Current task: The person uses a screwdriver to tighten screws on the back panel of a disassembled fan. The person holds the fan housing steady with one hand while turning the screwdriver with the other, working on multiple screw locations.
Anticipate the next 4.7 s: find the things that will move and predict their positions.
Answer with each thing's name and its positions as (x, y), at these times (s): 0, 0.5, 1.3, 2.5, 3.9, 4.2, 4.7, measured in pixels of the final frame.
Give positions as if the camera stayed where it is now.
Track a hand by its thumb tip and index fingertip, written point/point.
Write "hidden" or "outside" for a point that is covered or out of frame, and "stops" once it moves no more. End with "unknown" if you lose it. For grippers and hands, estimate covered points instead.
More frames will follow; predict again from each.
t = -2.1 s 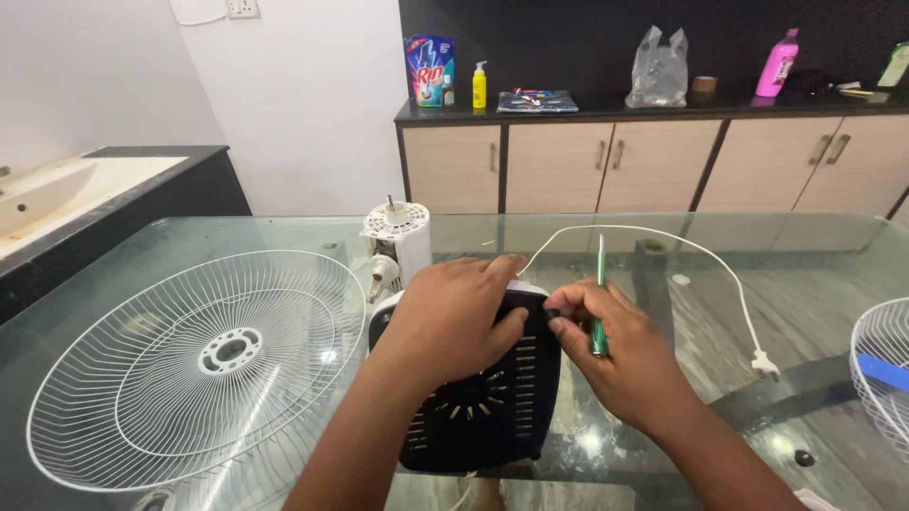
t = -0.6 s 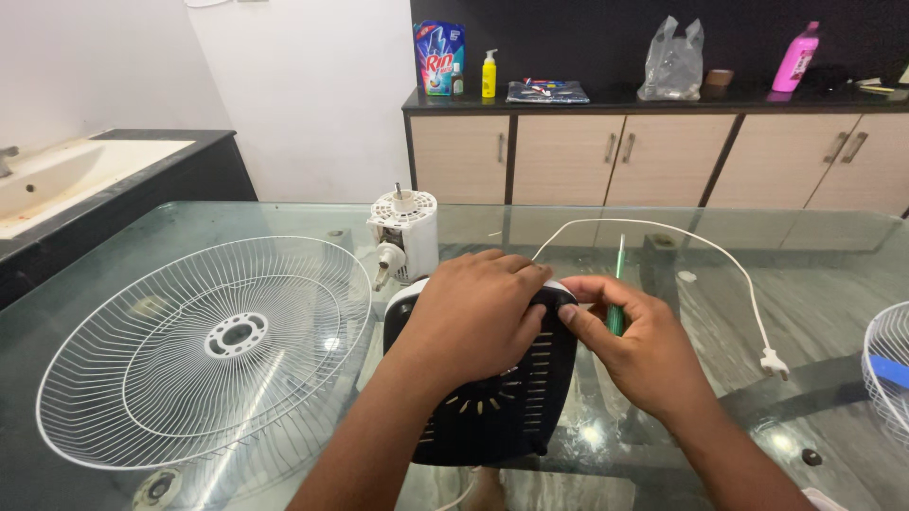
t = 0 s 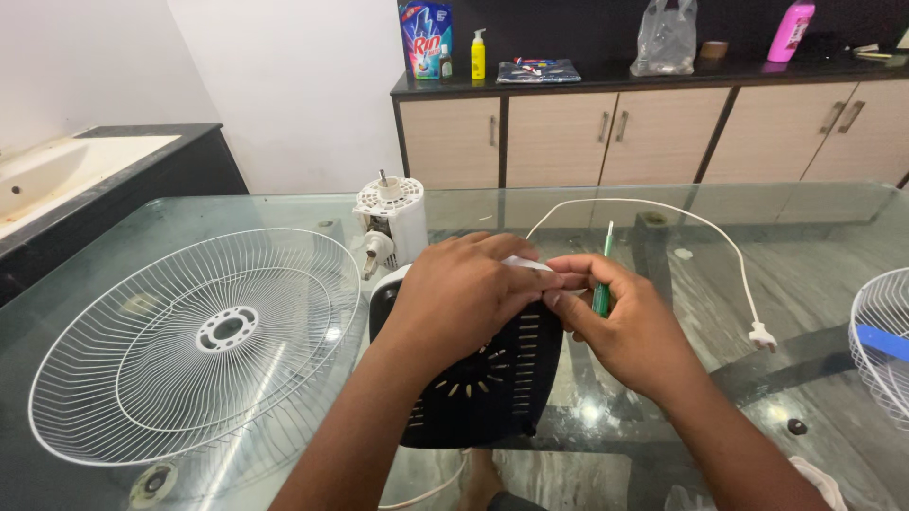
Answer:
green screwdriver: (604, 277) (628, 324) (615, 315) (607, 318) (595, 307) (587, 312) (594, 308)
right hand: (549, 299)/(553, 272) (637, 357)/(643, 317) (618, 321)/(637, 322) (617, 330)/(649, 335) (598, 327)/(618, 311) (597, 330)/(634, 346) (587, 317)/(629, 328)

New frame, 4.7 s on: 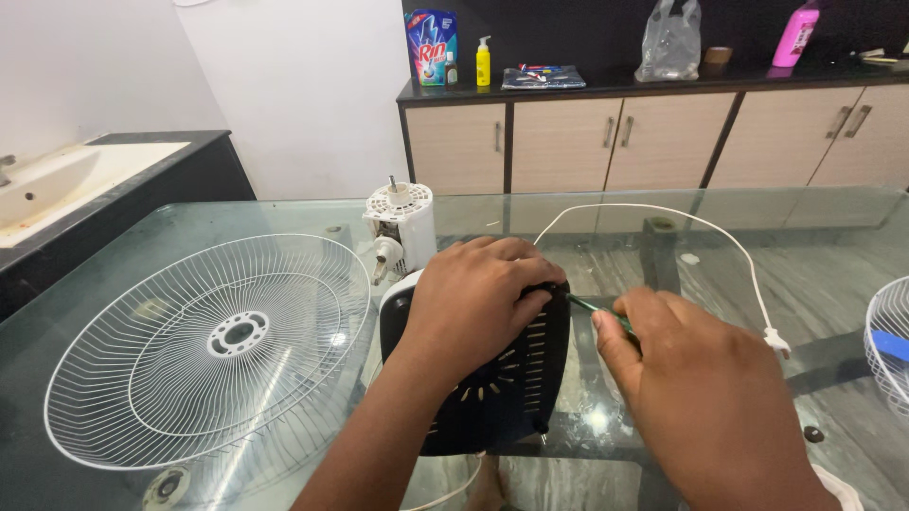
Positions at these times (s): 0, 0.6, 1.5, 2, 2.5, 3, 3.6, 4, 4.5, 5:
left hand: (543, 298)/(553, 280) (547, 297)/(554, 280) (544, 298)/(550, 279) (545, 294)/(551, 275) (546, 296)/(551, 277) (543, 299)/(549, 278) (543, 297)/(552, 275) (542, 295)/(547, 266) (539, 297)/(537, 263) (540, 297)/(538, 265)
right hand: (597, 321)/(639, 333) (609, 334)/(620, 312) (598, 324)/(620, 317) (587, 331)/(611, 312) (583, 330)/(608, 310) (574, 321)/(604, 317) (577, 319)/(618, 323) (582, 323)/(615, 318) (597, 326)/(618, 311) (589, 327)/(607, 312)

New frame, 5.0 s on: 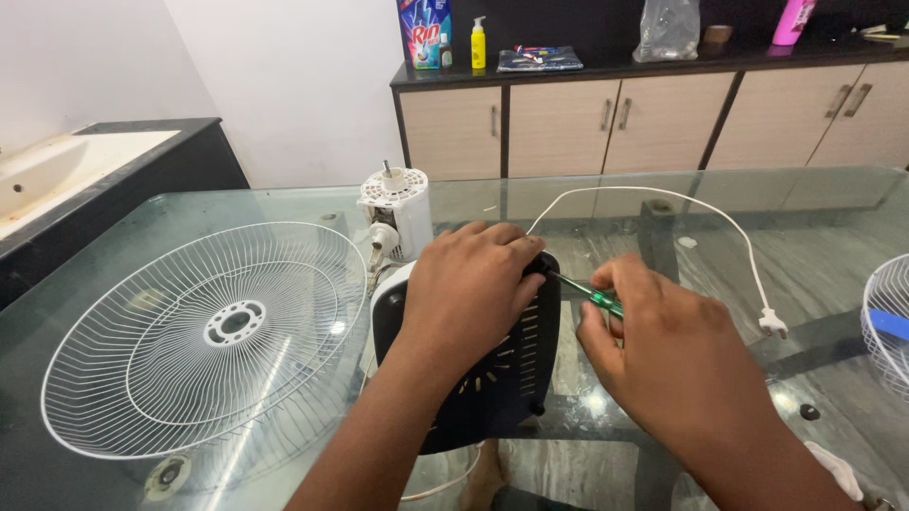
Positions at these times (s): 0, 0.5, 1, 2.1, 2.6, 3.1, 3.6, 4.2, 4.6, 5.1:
green screwdriver: (596, 297) (602, 293) (592, 287) (584, 301) (585, 306) (571, 285) (591, 298) (604, 305) (590, 303) (593, 297)
right hand: (585, 307)/(603, 291) (578, 296)/(606, 285) (579, 300)/(597, 285) (569, 310)/(592, 297) (579, 317)/(603, 310) (569, 300)/(603, 318) (584, 308)/(597, 291) (577, 299)/(594, 281) (580, 316)/(599, 289) (579, 308)/(600, 291)

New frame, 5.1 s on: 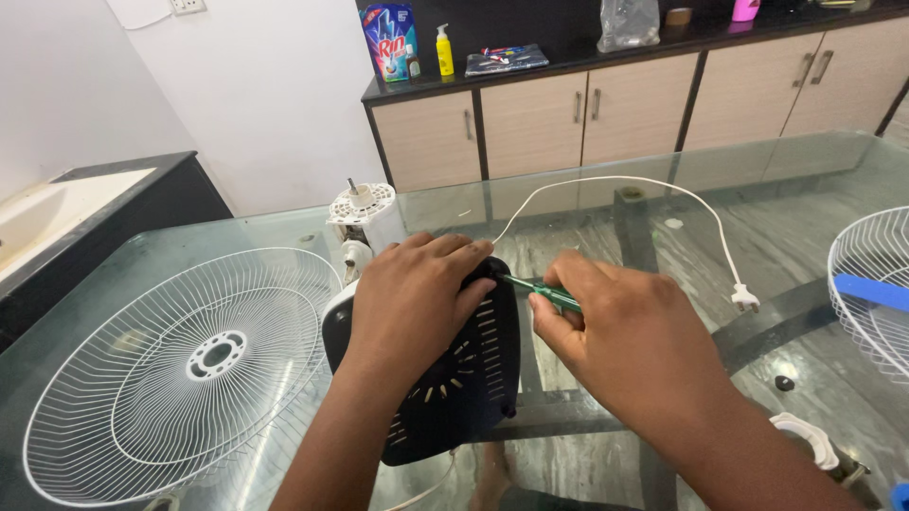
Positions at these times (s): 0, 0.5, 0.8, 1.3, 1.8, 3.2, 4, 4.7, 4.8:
green screwdriver: (547, 292) (532, 289) (521, 292) (544, 297) (532, 300) (545, 295) stops
right hand: (534, 305)/(554, 286) (529, 312)/(544, 286) (525, 318)/(534, 290) (520, 303)/(551, 297) (524, 316)/(543, 298) (536, 310)/(560, 292) (539, 313)/(563, 292) (531, 306)/(544, 278) (535, 311)/(542, 280)

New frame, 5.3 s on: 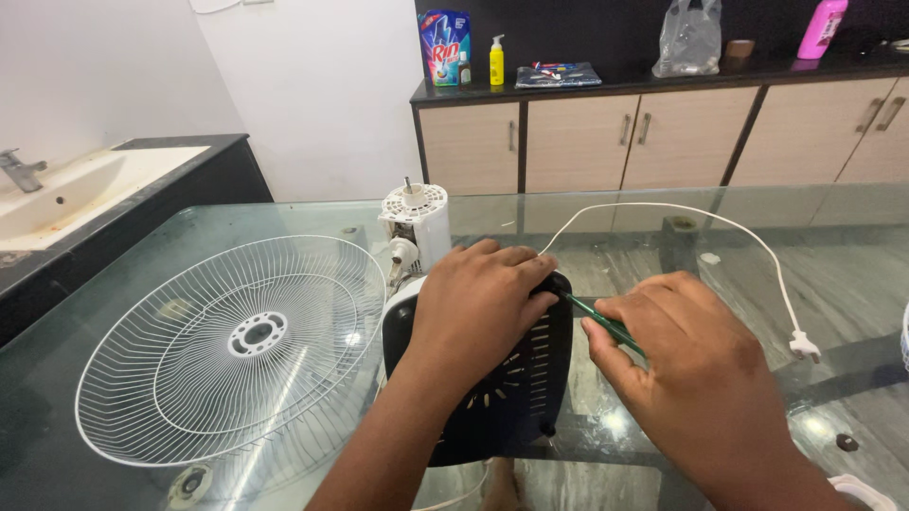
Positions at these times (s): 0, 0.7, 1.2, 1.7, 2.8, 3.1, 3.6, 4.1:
green screwdriver: (608, 324) (605, 326) (605, 328) (605, 320) (602, 323) (586, 313) (602, 319) (602, 328)

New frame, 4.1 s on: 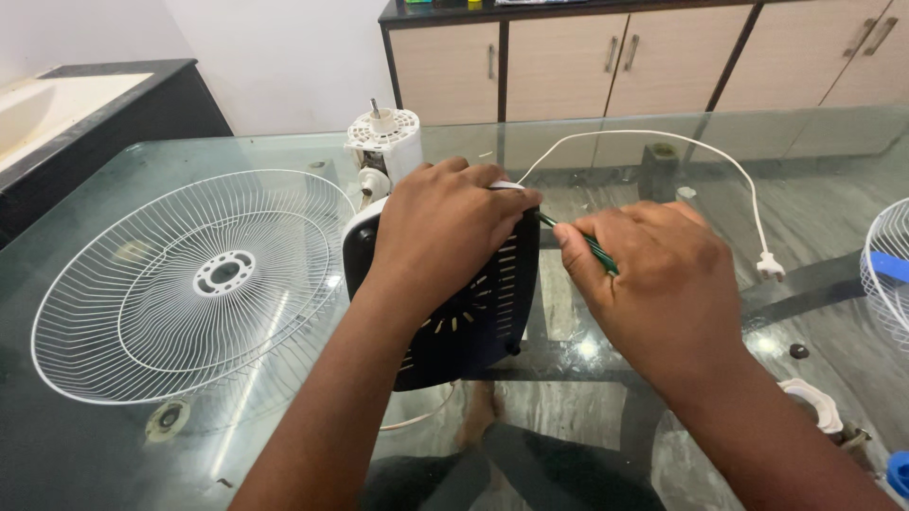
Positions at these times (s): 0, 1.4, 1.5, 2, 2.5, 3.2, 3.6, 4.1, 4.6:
green screwdriver: (584, 244) (585, 238) (583, 238) (591, 236) (588, 238) (595, 232) (608, 234) (592, 238) (594, 237)
left hand: (515, 213)/(530, 198) (518, 217)/(519, 184) (518, 219)/(519, 185) (518, 218)/(519, 182) (517, 218)/(518, 182) (525, 223)/(526, 186) (530, 230)/(523, 191) (524, 223)/(522, 183) (517, 221)/(521, 184)
right hand: (560, 239)/(579, 237) (566, 246)/(587, 226) (568, 250)/(588, 234) (563, 239)/(590, 235) (566, 240)/(595, 236) (577, 239)/(603, 228) (574, 234)/(600, 213) (575, 249)/(587, 221) (578, 247)/(588, 228)

